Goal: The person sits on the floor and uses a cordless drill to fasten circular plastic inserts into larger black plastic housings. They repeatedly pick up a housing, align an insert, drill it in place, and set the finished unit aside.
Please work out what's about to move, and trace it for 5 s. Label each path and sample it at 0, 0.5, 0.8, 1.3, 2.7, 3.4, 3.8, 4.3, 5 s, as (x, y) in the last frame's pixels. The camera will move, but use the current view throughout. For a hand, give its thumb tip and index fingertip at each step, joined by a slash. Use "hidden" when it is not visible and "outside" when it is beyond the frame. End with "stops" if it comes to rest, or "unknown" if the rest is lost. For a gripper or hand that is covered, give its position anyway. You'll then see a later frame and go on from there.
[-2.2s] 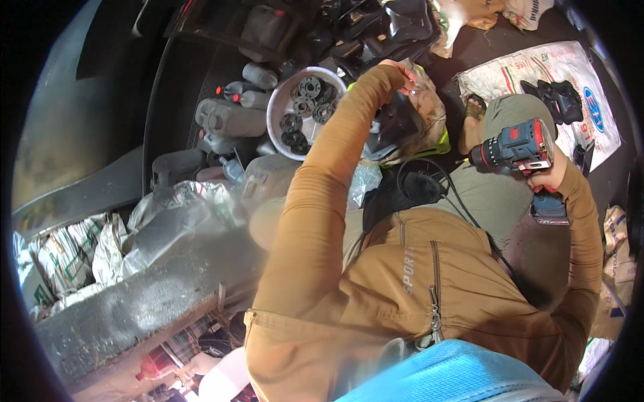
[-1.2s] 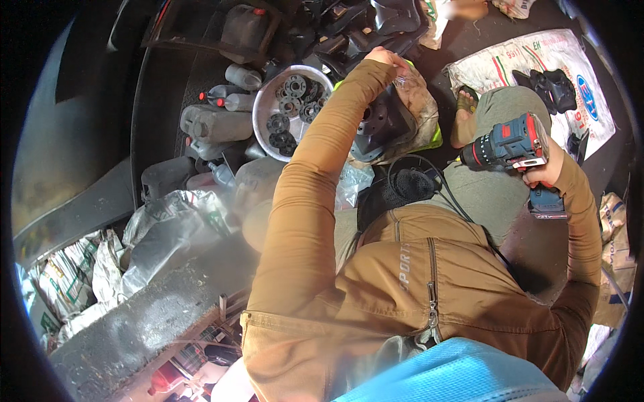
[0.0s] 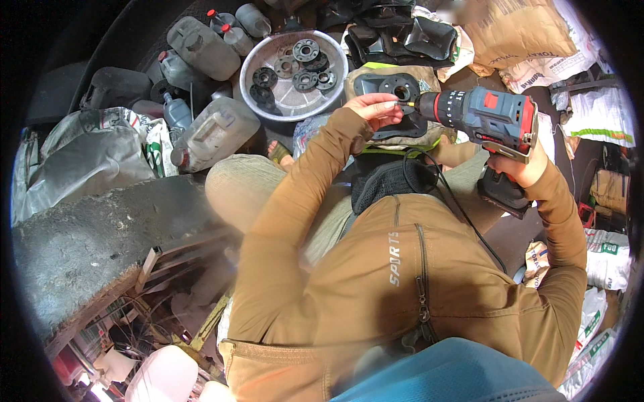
blue and red cordless drill: (488, 119) (491, 120) (487, 117) (475, 100) hidden hidden (507, 152) (498, 170) (494, 162)
left hand: (386, 103)/(393, 99) (393, 104)/(399, 99) (390, 102)/(395, 97) (395, 102)/(400, 95) (405, 123)/(388, 83) (405, 123)/(387, 84) (365, 107)/(373, 86) (411, 84)/(411, 84) (430, 84)/(428, 80)
right hand: (496, 165)/(487, 131) (498, 165)/(491, 145) (502, 153)/(490, 127) (499, 149)/(480, 119) unknown

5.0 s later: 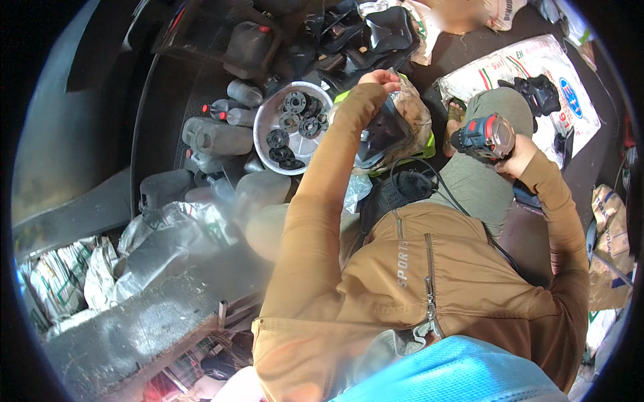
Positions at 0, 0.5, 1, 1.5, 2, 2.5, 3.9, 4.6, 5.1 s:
blue and red cordless drill: (488, 140) (474, 129) (461, 118) (445, 104) (420, 93) (429, 103) (465, 187) (453, 186) (453, 186)
black plastic housing with round insert: (382, 133) (382, 133) (382, 133) (382, 133) (377, 121) (378, 123) (374, 95) (534, 109) hidden
small silver screw: hidden (373, 138) (377, 141) (386, 125) hidden hidden hidden hidden hidden
left hand: (399, 86)/(398, 82) (374, 146)/(372, 140) (376, 150)/(371, 144) (382, 133)/(385, 125) (382, 134)/(393, 120) (393, 131)/(361, 108) (387, 117)/(367, 87) (343, 160)/(328, 134) (325, 153)/(314, 133)
right hand: (498, 167)/(497, 153) (483, 181)/(469, 148) (474, 173)/(453, 126) (461, 139)/(441, 114) (434, 118)/(425, 105) (424, 111)/(411, 106) (487, 182)/(481, 147) (535, 132)/(536, 126) (448, 45)/(443, 44)

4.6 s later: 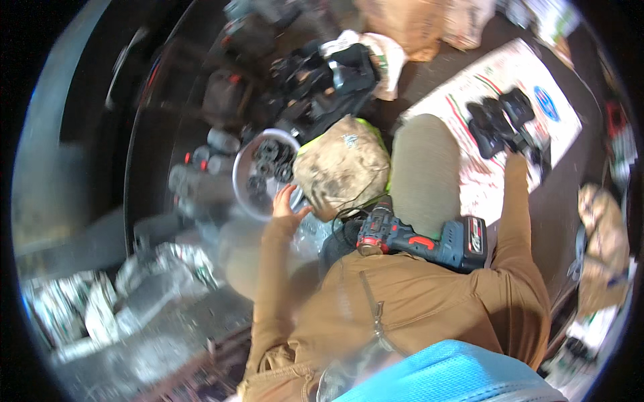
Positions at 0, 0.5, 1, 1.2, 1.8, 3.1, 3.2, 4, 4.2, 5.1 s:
black square plastic housing: (352, 68) (352, 68) (352, 68) (341, 67) (343, 181) (316, 177) stops
round black plastic insert: (284, 172) (284, 172) (284, 172) (284, 172) (284, 172) (291, 172) (286, 177) (331, 197) (331, 196) (326, 183)
left hand: (309, 208)/(293, 185) (293, 202)/(283, 183) (284, 203)/(275, 185) (283, 198)/(271, 178) (332, 193)/(321, 175) (299, 180)/(296, 175) (284, 176)/(280, 173) (321, 196)/(322, 191) (324, 194)/(326, 192) (319, 184)/(322, 180)
right hand: (508, 149)/(510, 142) (405, 78)/(401, 77) (368, 97)/(365, 94) (338, 52)/(348, 43) (350, 166)/(365, 164) (349, 157)/(351, 144) (348, 157)/(350, 144) (348, 179)/(348, 173) (349, 182)/(352, 178) (348, 172)/(347, 166)

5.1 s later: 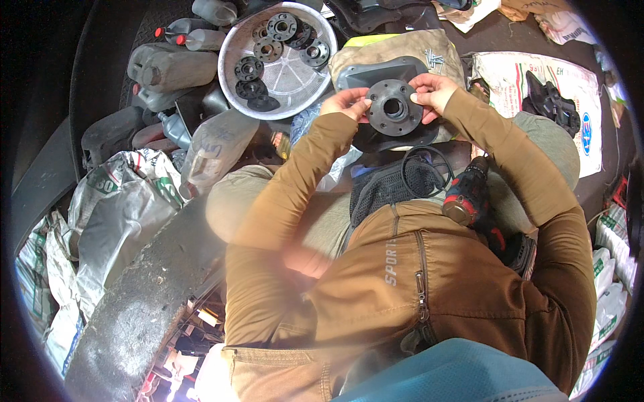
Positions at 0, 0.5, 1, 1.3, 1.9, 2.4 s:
blue and red cordless drill: (470, 197) (470, 197) (470, 197) (470, 197) (474, 206) (512, 213)
left hand: (371, 101)/(370, 94) (371, 97)/(371, 91) (371, 96)/(367, 89) (349, 65)/(343, 56) (433, 42)/(425, 37) (424, 52)/(419, 44)
right hand: (410, 97)/(405, 87) (410, 95)/(405, 87) (409, 94)/(407, 84) (442, 59)/(442, 45) (497, 257)/(504, 235) (509, 255)/(512, 203)

